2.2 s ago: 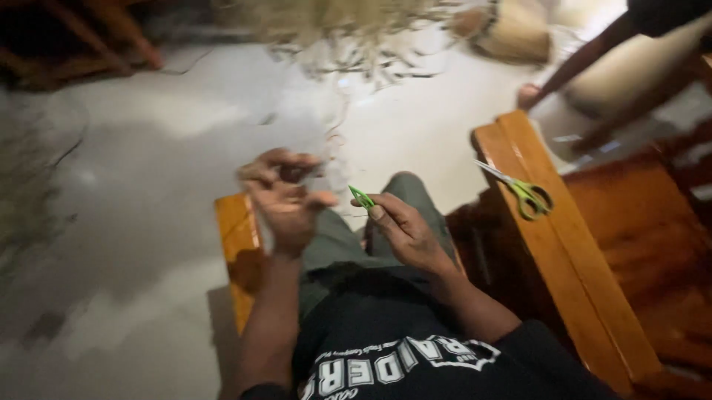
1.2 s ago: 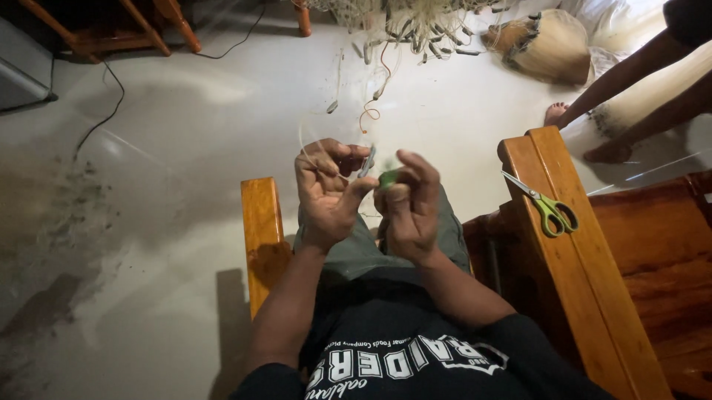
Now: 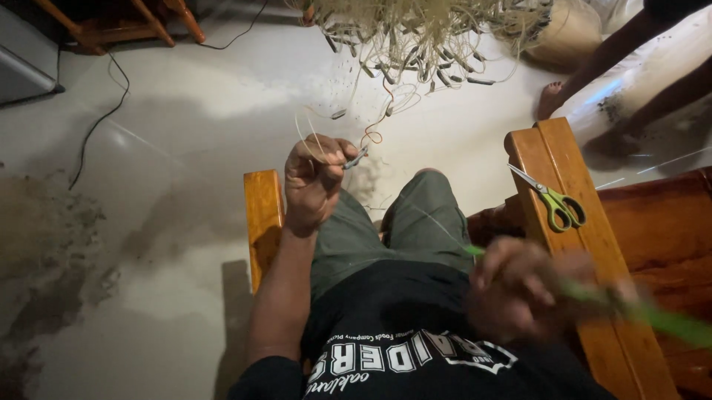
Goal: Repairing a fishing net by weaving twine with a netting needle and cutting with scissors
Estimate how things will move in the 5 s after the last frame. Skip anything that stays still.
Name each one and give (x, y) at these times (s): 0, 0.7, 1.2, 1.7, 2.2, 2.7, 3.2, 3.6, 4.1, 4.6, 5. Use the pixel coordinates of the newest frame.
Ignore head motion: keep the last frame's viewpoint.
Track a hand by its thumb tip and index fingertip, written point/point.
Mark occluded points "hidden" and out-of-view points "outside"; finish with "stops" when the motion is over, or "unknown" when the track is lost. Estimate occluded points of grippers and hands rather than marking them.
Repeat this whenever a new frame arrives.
green netting needle: (590, 293) (373, 330) (318, 346) (497, 330) (512, 243) (471, 145) (411, 140) (396, 142) (504, 264) (388, 231) (380, 238)
fishing net line with grey sinker: (354, 161) (347, 152) (345, 147) (350, 150) (381, 153) (370, 140) (377, 157) (397, 148) (392, 114) (361, 121) (364, 133)
left hand: (338, 168)/(328, 166) (331, 164)/(320, 162) (330, 158)/(317, 156) (335, 156)/(327, 155) (380, 160)/(378, 155) (353, 141)/(341, 139) (364, 155)/(349, 148) (397, 149)/(383, 142) (382, 117)/(372, 117) (344, 121)/(330, 119) (345, 129)/(334, 119)
right hand: (525, 298)/(600, 290) (376, 321)/(354, 313) (337, 332)/(306, 322) (463, 323)/(414, 305) (439, 241)/(409, 230) (489, 152)/(453, 100) (411, 132)/(416, 123) (395, 172)/(398, 125) (466, 273)/(466, 269) (379, 236)/(383, 250) (376, 248)/(386, 253)

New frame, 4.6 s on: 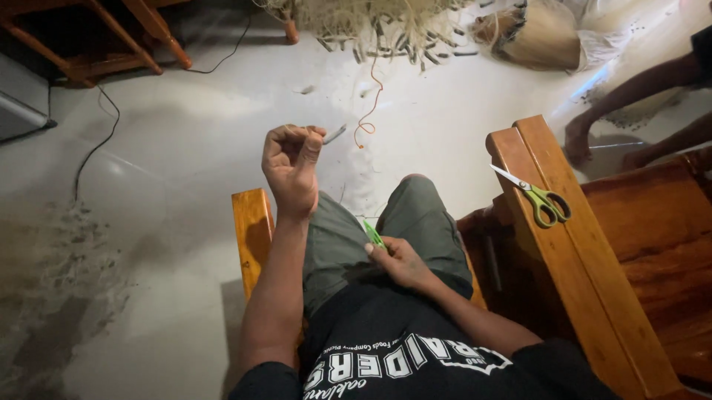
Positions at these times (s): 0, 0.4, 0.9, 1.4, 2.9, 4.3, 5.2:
green netting needle: (376, 239) (369, 247) (398, 219) (359, 157) (340, 189) (467, 198) (339, 275)
fishing net line with grey sinker: (334, 134) (338, 146) (292, 153) (279, 160) (265, 152) (289, 157) (299, 163)
left hand: (317, 136)/(303, 136) (319, 144)/(308, 135) (268, 158)/(263, 149) (265, 173)/(256, 167) (241, 180)/(247, 162) (270, 175)/(274, 174) (281, 179)/(281, 178)
right hand: (368, 245)/(372, 259) (365, 257)/(377, 261) (387, 230)/(396, 245) (365, 155)/(356, 138) (348, 189)/(332, 180) (473, 207)/(449, 191) (346, 276)/(329, 268)

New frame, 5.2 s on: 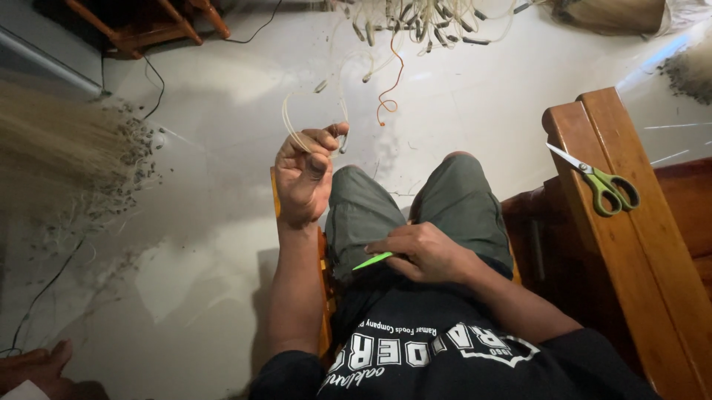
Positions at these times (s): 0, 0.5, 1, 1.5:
green netting needle: (378, 259) (379, 279) (428, 320) (437, 291)
fishing net line with grey sinker: (343, 142) (347, 143) (322, 126) (314, 127)
left hand: (325, 159)/(324, 157) (348, 163)/(331, 162) (331, 149)/(311, 156) (302, 152)/(299, 150)
right hand: (385, 260)/(368, 250) (377, 279)/(363, 276) (403, 315)/(383, 312) (415, 299)/(392, 266)

